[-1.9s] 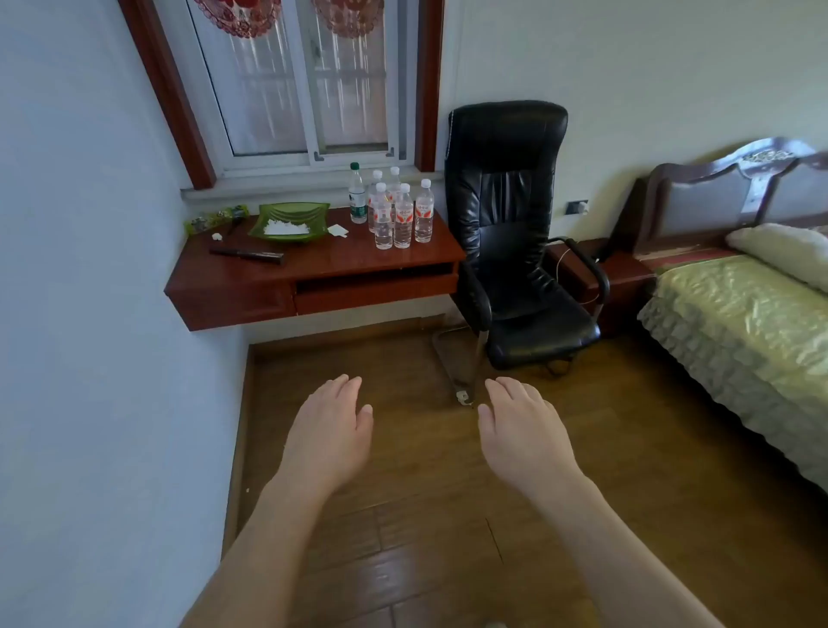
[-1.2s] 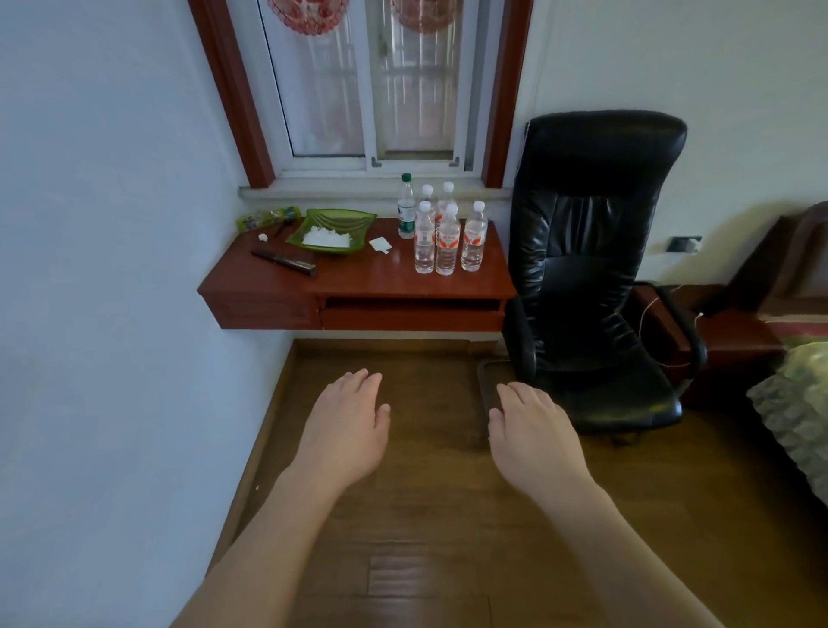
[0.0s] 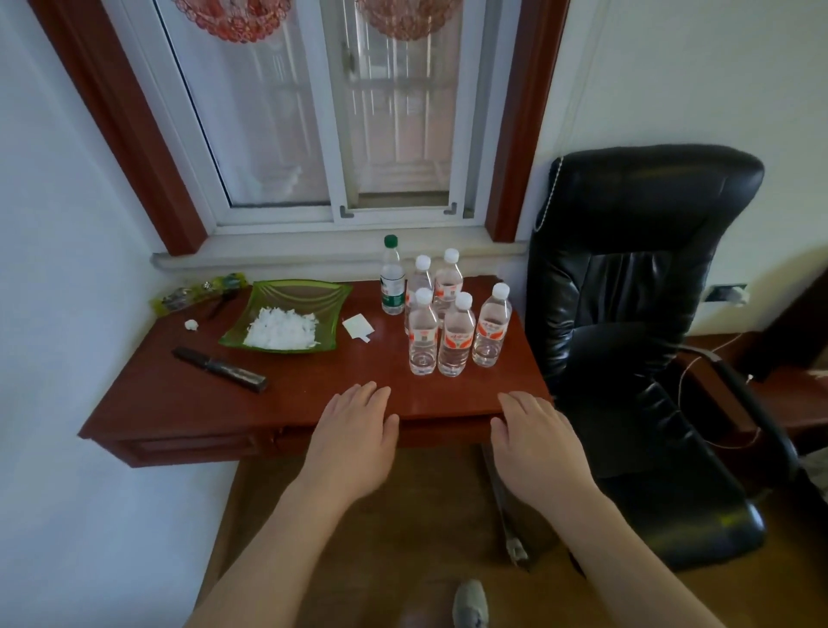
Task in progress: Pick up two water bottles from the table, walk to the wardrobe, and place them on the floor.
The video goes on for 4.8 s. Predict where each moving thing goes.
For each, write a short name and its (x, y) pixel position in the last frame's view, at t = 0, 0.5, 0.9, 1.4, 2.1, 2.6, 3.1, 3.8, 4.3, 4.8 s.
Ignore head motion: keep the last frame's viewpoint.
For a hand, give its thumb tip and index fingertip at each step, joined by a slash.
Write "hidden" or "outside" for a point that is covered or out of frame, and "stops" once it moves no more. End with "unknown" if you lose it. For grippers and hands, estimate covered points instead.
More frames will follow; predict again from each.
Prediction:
white-capped water bottle with red label: (455, 337) (455, 337) (455, 337) (460, 336) (485, 323) (506, 351) (587, 429) outside outside outside
white-capped water bottle with red label: (490, 328) (490, 328) (490, 328) (489, 327) (528, 321) (573, 369) (677, 501) outside outside hidden
left hand: (396, 408)/(387, 375) (439, 306)/(430, 284) (470, 298)/(467, 272) (459, 305)/(462, 304) (491, 285)/(492, 276) (518, 309)/(527, 300) (624, 399)/(641, 384) outside outside unknown
right hand: (491, 414)/(499, 392) (513, 298)/(515, 288) (489, 296)/(495, 271) (489, 301)/(486, 290) (533, 289)/(532, 270) (586, 328)/(597, 303) (714, 456)/(743, 434) outside unknown

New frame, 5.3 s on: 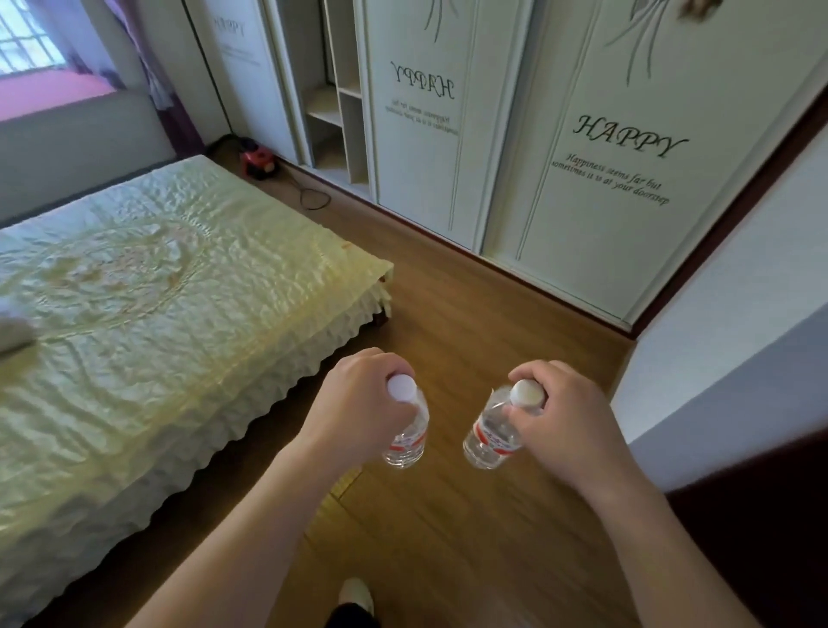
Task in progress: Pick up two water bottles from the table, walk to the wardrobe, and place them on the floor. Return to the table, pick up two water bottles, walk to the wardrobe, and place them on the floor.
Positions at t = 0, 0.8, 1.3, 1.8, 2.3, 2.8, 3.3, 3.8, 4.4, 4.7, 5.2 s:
white-capped water bottle with red label: (405, 426) (499, 240) (572, 197) (618, 176) (632, 208) (603, 281) (593, 315) stops
white-capped water bottle with red label: (497, 429) (548, 258) (610, 213) (645, 194) (656, 217) (621, 287) (607, 318) (605, 324) stops
left hand: (411, 405)/(415, 383) (510, 230)/(517, 215) (576, 190)/(583, 181) (623, 174)/(629, 166) (635, 206)/(642, 197) (604, 279)/(609, 274) (592, 312)/(597, 310) (594, 319)/(598, 315) (612, 269)/(614, 264) (633, 213)/(634, 212) (654, 141)/(654, 136)
right hand: (506, 407)/(507, 379) (558, 257)/(565, 235) (613, 219)/(621, 204) (648, 199)/(657, 188) (656, 224)/(662, 212) (622, 293)/(626, 283) (607, 322)/(610, 315) (603, 327)/(607, 321) (627, 278)/(635, 277) (652, 229)/(662, 231) (688, 149)/(700, 151)

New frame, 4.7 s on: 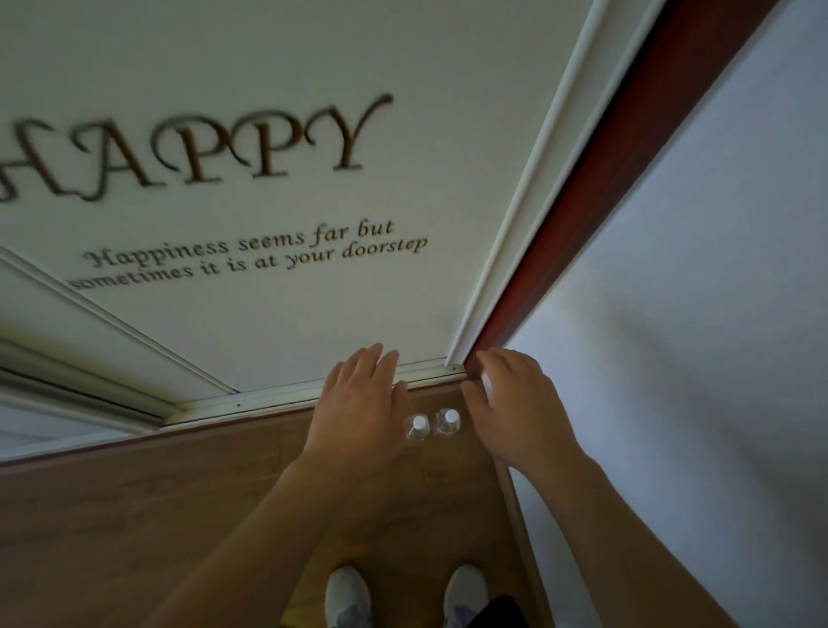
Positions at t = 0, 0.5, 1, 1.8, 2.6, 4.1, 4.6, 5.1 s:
left hand: (401, 378)/(393, 346) (327, 393)/(296, 271) unknown
right hand: (465, 381)/(478, 354) (590, 384)/(589, 276) unknown

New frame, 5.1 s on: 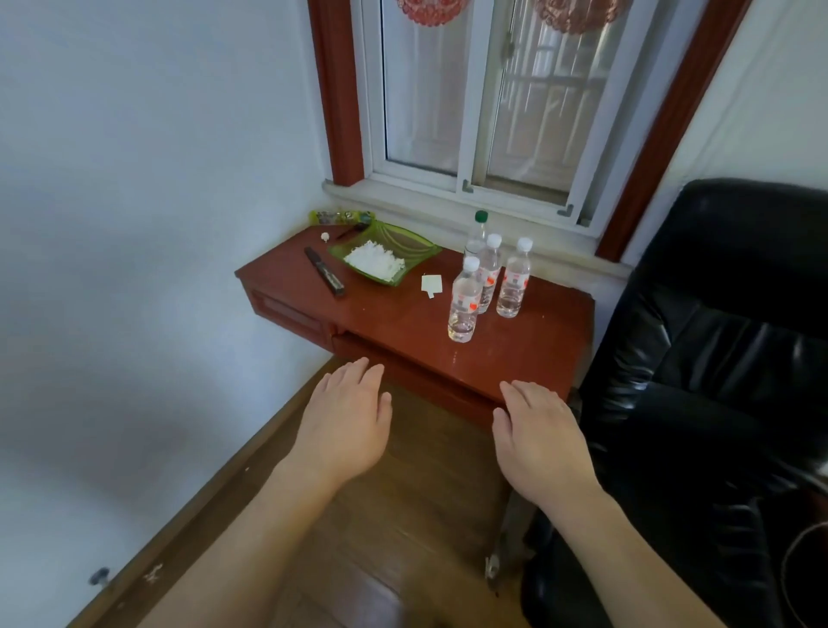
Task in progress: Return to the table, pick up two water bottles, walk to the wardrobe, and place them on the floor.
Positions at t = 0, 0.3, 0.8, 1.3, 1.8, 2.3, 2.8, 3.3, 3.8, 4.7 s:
white-capped water bottle with red label: (463, 302) (463, 302) (463, 302) (465, 308) (467, 307) (472, 287) (460, 278) (476, 299) (540, 370) outside
white-capped water bottle with red label: (514, 278) (514, 278) (514, 278) (514, 278) (513, 282) (518, 267) (518, 285) (541, 328) (633, 444) outside
left hand: (389, 386)/(383, 355) (426, 320)/(420, 296) (463, 266)/(462, 248) (482, 271)/(483, 260) (484, 271)/(480, 262) (486, 249)/(481, 243) (476, 236)/(478, 219) (494, 259)/(500, 239) (574, 335)/(588, 311) outside
right hand: (496, 405)/(503, 381) (515, 339)/(523, 324) (518, 278)/(529, 263) (517, 253)/(530, 239) (516, 251)/(520, 248) (523, 232)/(526, 228) (523, 244)/(529, 232) (546, 287)/(560, 268) (661, 405)/(691, 375) unknown

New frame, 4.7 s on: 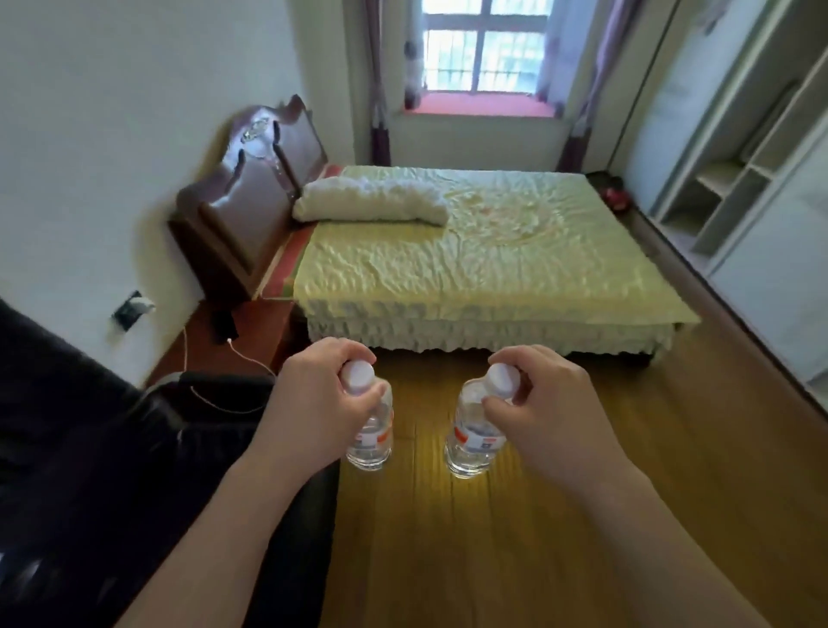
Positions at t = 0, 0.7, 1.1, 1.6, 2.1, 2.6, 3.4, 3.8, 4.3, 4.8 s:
white-capped water bottle with red label: (369, 421) (643, 343) (716, 309) (796, 281) outside outside outside outside outside outside
white-capped water bottle with red label: (477, 425) (742, 380) (819, 349) outside outside outside outside outside outside outside
left hand: (383, 388)/(378, 364) (669, 320)/(676, 299) (746, 286)/(756, 272) outside outside outside outside outside outside outside
right hand: (489, 400)/(485, 365) (767, 356)/(777, 334) outside outside outside outside outside outside outside outside

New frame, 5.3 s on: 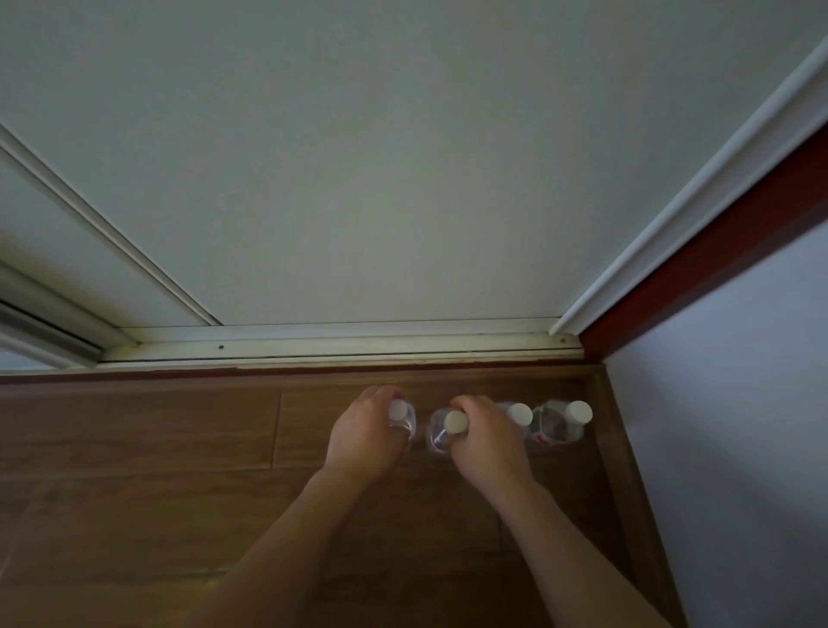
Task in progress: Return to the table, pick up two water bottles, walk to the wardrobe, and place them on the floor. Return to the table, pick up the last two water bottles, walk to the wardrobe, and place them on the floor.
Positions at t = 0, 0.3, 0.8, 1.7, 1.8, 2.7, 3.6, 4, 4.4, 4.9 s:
left hand: (404, 427)/(402, 394) (389, 417)/(383, 376) unknown
right hand: (447, 431)/(452, 395) (453, 418)/(463, 372) unknown

